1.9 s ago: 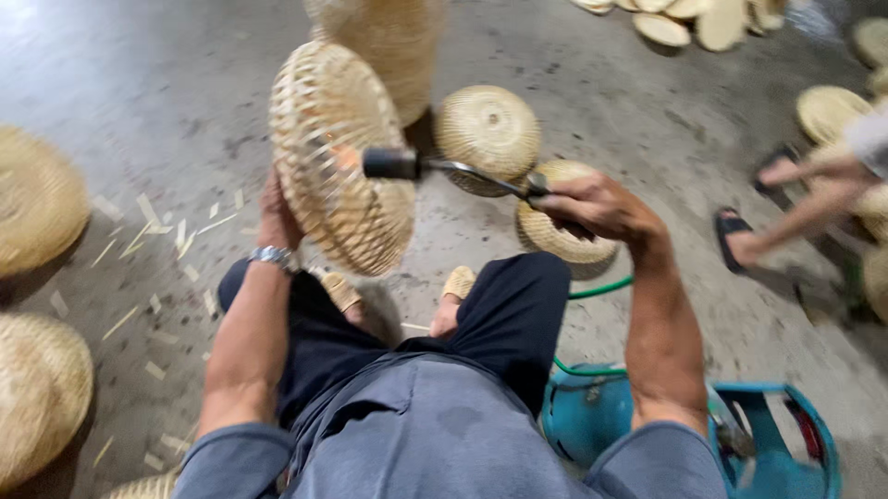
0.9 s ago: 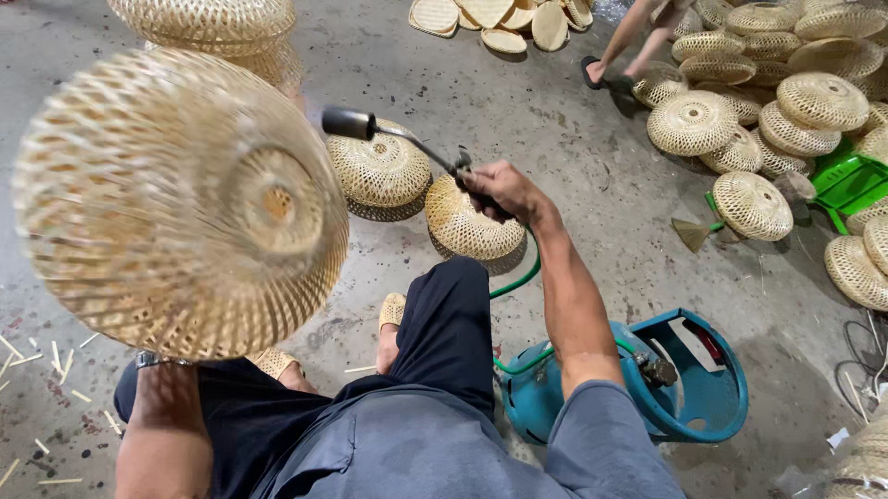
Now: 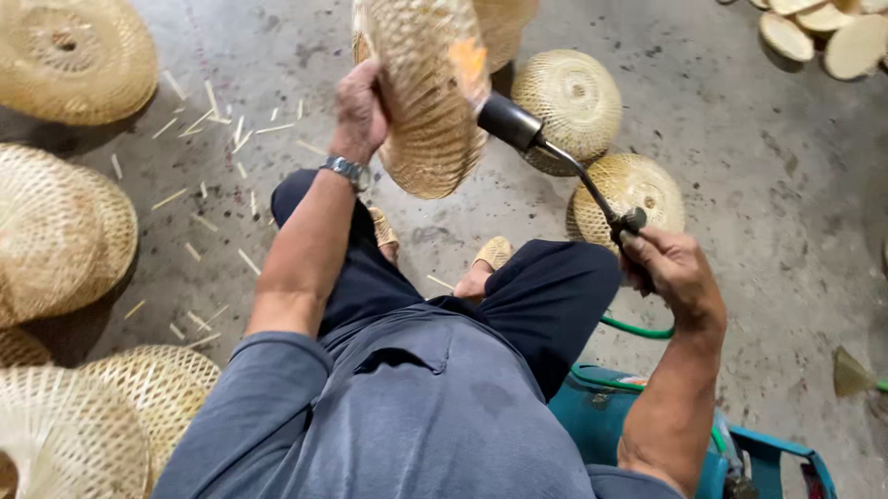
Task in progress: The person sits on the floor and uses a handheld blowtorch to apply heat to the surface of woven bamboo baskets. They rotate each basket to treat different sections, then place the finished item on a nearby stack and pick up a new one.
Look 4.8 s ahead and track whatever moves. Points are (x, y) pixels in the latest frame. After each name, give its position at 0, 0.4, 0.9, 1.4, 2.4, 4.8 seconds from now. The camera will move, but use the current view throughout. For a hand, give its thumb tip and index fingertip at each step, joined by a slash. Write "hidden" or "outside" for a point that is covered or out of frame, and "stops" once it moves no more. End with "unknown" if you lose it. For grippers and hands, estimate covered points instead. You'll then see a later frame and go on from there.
handheld gas blowtorch: (572, 166) (572, 163) (554, 170) (536, 174) (595, 114) hidden
wide woven bamboo basket: (423, 86) (377, 73) (374, 83) (364, 82) (373, 69) outside
left hand: (371, 65)/(376, 70) (373, 59)/(381, 47) (342, 34)/(359, 50) (345, 40)/(356, 46) (402, 151)/(402, 136) outside
right hand: (630, 233)/(623, 254) (611, 244)/(602, 258) (589, 229)/(584, 252) (585, 232)/(580, 252) (630, 172)/(619, 190) unknown

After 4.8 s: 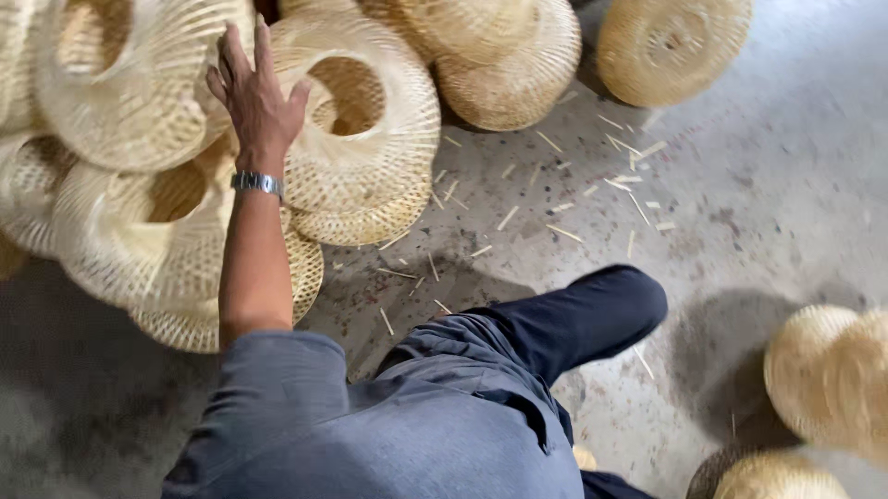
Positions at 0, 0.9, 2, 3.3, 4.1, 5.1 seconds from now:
handheld gas blowtorch: hidden outside outside outside outside (835, 484)
round woven bamboo basket: (780, 480) (780, 480) (808, 432) (788, 412) (824, 412) (824, 412)
left hand: (306, 83)/(255, 20) (720, 343)/(764, 328) (778, 446)/(806, 435) (690, 397)/(700, 380) (678, 243)/(686, 228) (747, 271)/(754, 265)

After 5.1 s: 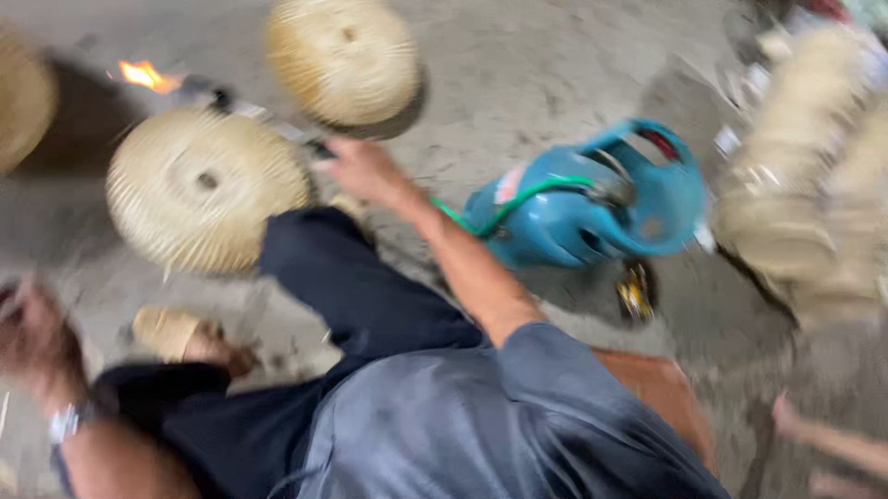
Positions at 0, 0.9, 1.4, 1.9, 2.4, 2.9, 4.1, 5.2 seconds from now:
handheld gas blowtorch: (264, 119) (307, 148) (342, 149) (348, 122) (313, 100) (265, 97) (231, 100) (280, 198)
left hand: (44, 290)/(24, 287) (28, 228)/(41, 245) (18, 225)/(22, 240) (64, 237)/(9, 227) (89, 235)/(33, 223) (96, 232)/(43, 219) (107, 225)/(48, 215) unknown
right hand: (316, 164)/(333, 159) (340, 170)/(369, 172) (368, 172)/(389, 181) (375, 138)/(390, 149) (336, 118)/(355, 127) (289, 110)/(311, 116) (255, 116)/(278, 108) (304, 225)/(321, 226)

